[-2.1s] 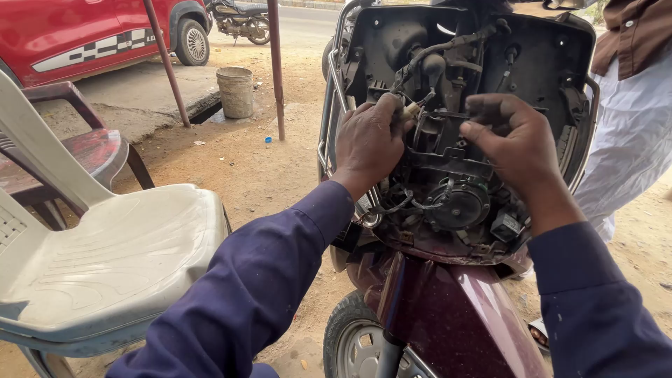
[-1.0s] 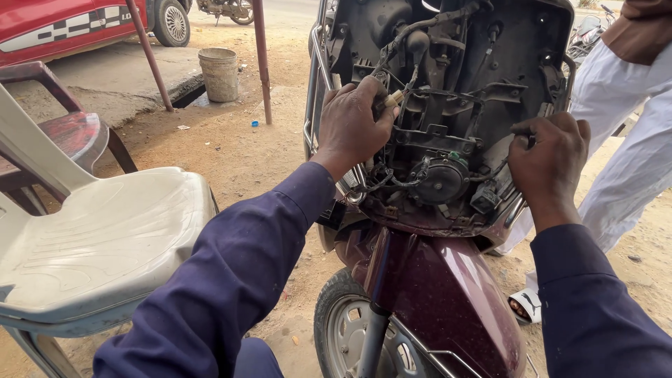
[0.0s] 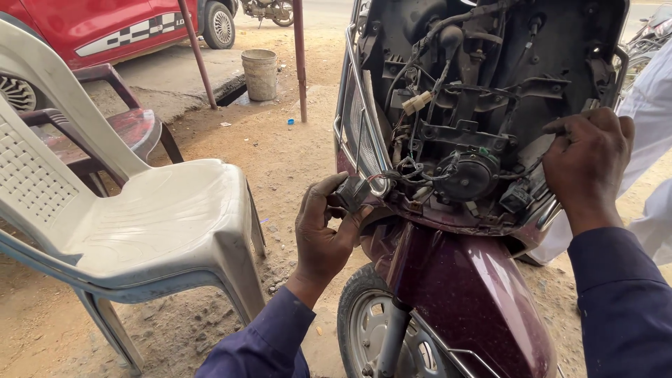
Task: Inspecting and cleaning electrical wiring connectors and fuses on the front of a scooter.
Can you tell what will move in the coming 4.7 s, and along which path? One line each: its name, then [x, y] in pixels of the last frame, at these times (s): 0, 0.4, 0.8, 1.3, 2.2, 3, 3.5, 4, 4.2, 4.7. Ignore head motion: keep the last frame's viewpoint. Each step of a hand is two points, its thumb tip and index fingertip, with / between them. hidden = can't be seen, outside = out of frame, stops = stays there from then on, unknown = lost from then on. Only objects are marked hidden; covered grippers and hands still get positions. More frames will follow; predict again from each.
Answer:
black fuse holder box: [352, 193] [379, 215] [415, 207] [430, 249] [433, 230] [445, 233] [432, 225] [436, 228] [434, 232] [434, 234]
small blue blade fuse: hidden hidden hidden hidden [443, 228] [461, 235] [445, 229] hidden hidden hidden
left hand: [366, 210]/[344, 176] [409, 214]/[385, 196] [406, 216]/[409, 203] [448, 214]/[446, 232] [433, 187]/[441, 216] [440, 205]/[449, 211] [422, 197]/[435, 206] [432, 198]/[447, 213] [437, 200]/[450, 212] [435, 197]/[448, 219]
right hand: [574, 149]/[556, 141] [564, 141]/[555, 137] [453, 222]/[456, 200] [436, 263]/[450, 246] [421, 271]/[443, 278] [411, 276]/[425, 268] [433, 279]/[446, 265] [454, 232]/[454, 232] [450, 226]/[446, 244] [447, 225]/[444, 241]

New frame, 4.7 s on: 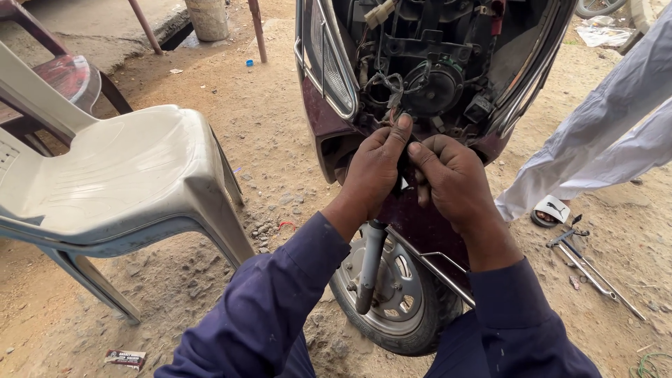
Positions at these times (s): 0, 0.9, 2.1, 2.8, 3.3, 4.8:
black fuse holder box: [404, 160] [361, 142] [375, 164] [362, 163] [347, 156] [347, 156]
small blue blade fuse: hidden [475, 166] [441, 189] [575, 289] [589, 289] hidden
dark floral cloth: hidden hidden hidden outside outside [416, 239]
left hand: [402, 118]/[417, 141] [352, 108]/[367, 128] [372, 128]/[380, 157] [349, 155]/[361, 172] outside [377, 189]/[453, 195]
right hand: [415, 145]/[413, 162] [489, 161]/[473, 181] [455, 197]/[450, 195] [579, 288]/[576, 283] [586, 289]/[584, 292] [410, 187]/[426, 206]

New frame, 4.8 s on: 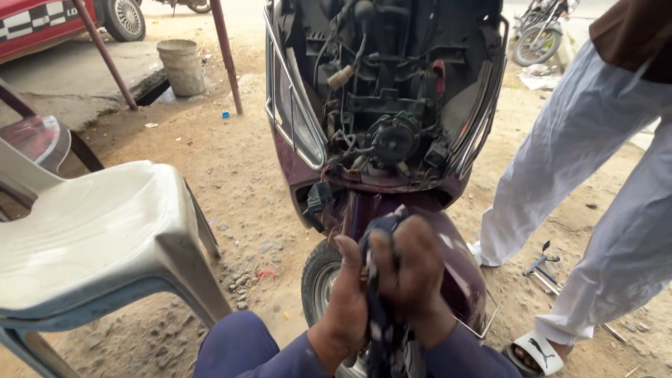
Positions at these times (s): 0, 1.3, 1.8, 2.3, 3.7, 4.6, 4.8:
small blue blade fuse: hidden [350, 222] hidden hidden hidden [379, 187] [381, 186]
dark floral cloth: [384, 283] [351, 163] [455, 227] [388, 251] [327, 230] [335, 237] [338, 252]
left hand: [343, 235]/[417, 235] [321, 137]/[333, 131] [467, 261]/[471, 239] [361, 165]/[395, 192] [333, 147]/[347, 141] [322, 139]/[335, 151] [372, 186]/[377, 177]
right hand: [374, 231]/[392, 248] [321, 214]/[327, 174] [371, 228]/[369, 212] [422, 136]/[376, 146] [441, 154]/[431, 139] [385, 197]/[378, 190] [398, 189]/[392, 187]

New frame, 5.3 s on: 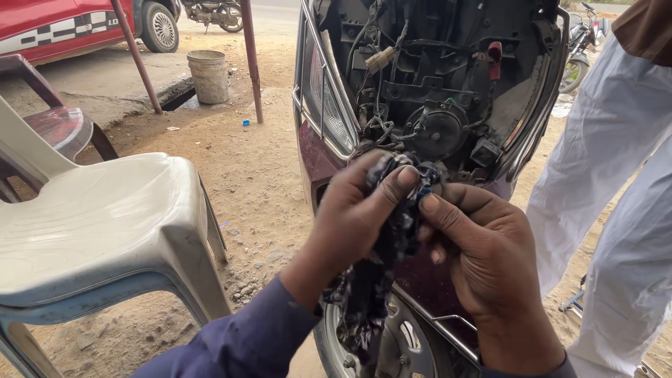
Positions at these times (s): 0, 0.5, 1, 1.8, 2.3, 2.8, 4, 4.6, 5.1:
small blue blade fuse: [424, 192] [424, 188] [443, 174] [455, 172] hidden hidden hidden [427, 193] [441, 185]
dark floral cloth: [378, 257] [380, 277] [383, 265] [375, 266] [382, 272] [359, 281] [383, 272] [357, 259] [343, 295]
left hand: [395, 164]/[405, 175] [415, 179]/[408, 186] [416, 179]/[419, 192] [410, 179]/[420, 180] [402, 172]/[416, 178] [420, 176]/[416, 174] [423, 188]/[429, 170] [367, 149]/[370, 169] [424, 209]/[432, 157]
right hand: [436, 199]/[429, 196] [427, 200]/[424, 193] [446, 184]/[449, 180] [454, 183]/[462, 182] [425, 195]/[426, 197] [413, 199]/[414, 196] [432, 192]/[435, 199] [440, 197]/[433, 195] [462, 187]/[450, 186]

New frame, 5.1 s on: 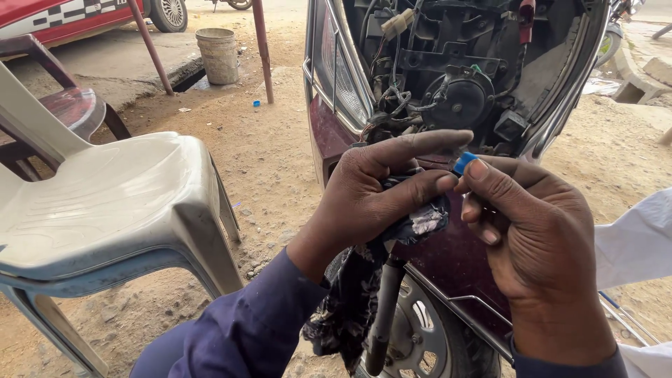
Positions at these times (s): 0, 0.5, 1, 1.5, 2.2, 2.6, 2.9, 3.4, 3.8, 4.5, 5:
small blue blade fuse: [463, 163] [460, 168] [459, 168] [456, 166] [434, 139] [435, 162] [429, 168] [421, 175] [431, 182] [428, 177] [409, 143]
dark floral cloth: [357, 278] [373, 266] [366, 269] [370, 264] [404, 253] [485, 247] [439, 273] [448, 255] [453, 269] [440, 262] [395, 270]
left hand: [446, 187]/[456, 131] [448, 188]/[459, 158] [444, 186]/[456, 154] [442, 183]/[455, 153] [419, 141]/[433, 138] [414, 151]/[428, 164] [420, 154]/[440, 158] [416, 162]/[408, 186] [422, 165]/[414, 193] [418, 158]/[415, 183] [399, 146]/[412, 159]
right hand: [487, 165]/[473, 164] [496, 165]/[472, 169] [497, 167]/[475, 168] [489, 174]/[471, 165] [444, 179]/[455, 173] [528, 161]/[537, 139] [451, 192]/[446, 157] [477, 172]/[465, 150] [484, 171]/[472, 156] [461, 167]/[453, 155] [419, 200]/[408, 185]

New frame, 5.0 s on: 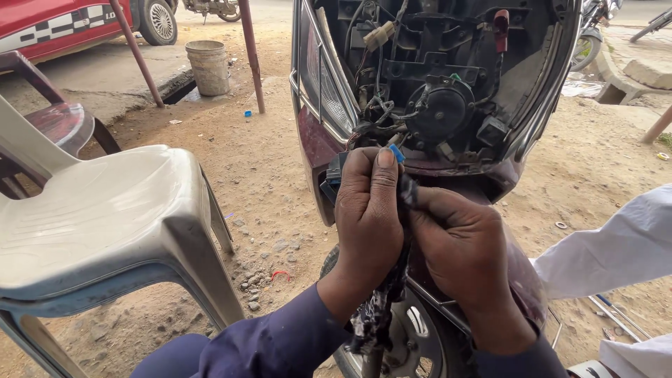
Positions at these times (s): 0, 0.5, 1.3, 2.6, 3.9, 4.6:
small blue blade fuse: [396, 153] [439, 178] [485, 189] [545, 147] [435, 178] [445, 181]
dark floral cloth: [388, 278] [388, 286] [413, 259] [436, 277] [423, 247] [415, 252]
left hand: [387, 156]/[400, 168] [432, 179]/[438, 191] [422, 187]/[422, 144] [442, 245]/[464, 243] [418, 187]/[428, 176] [419, 183]/[433, 180]
right hand: [410, 208]/[398, 193] [448, 185]/[441, 177] [502, 181]/[493, 178] [551, 147]/[553, 149] [443, 186]/[442, 182] [459, 176]/[451, 180]

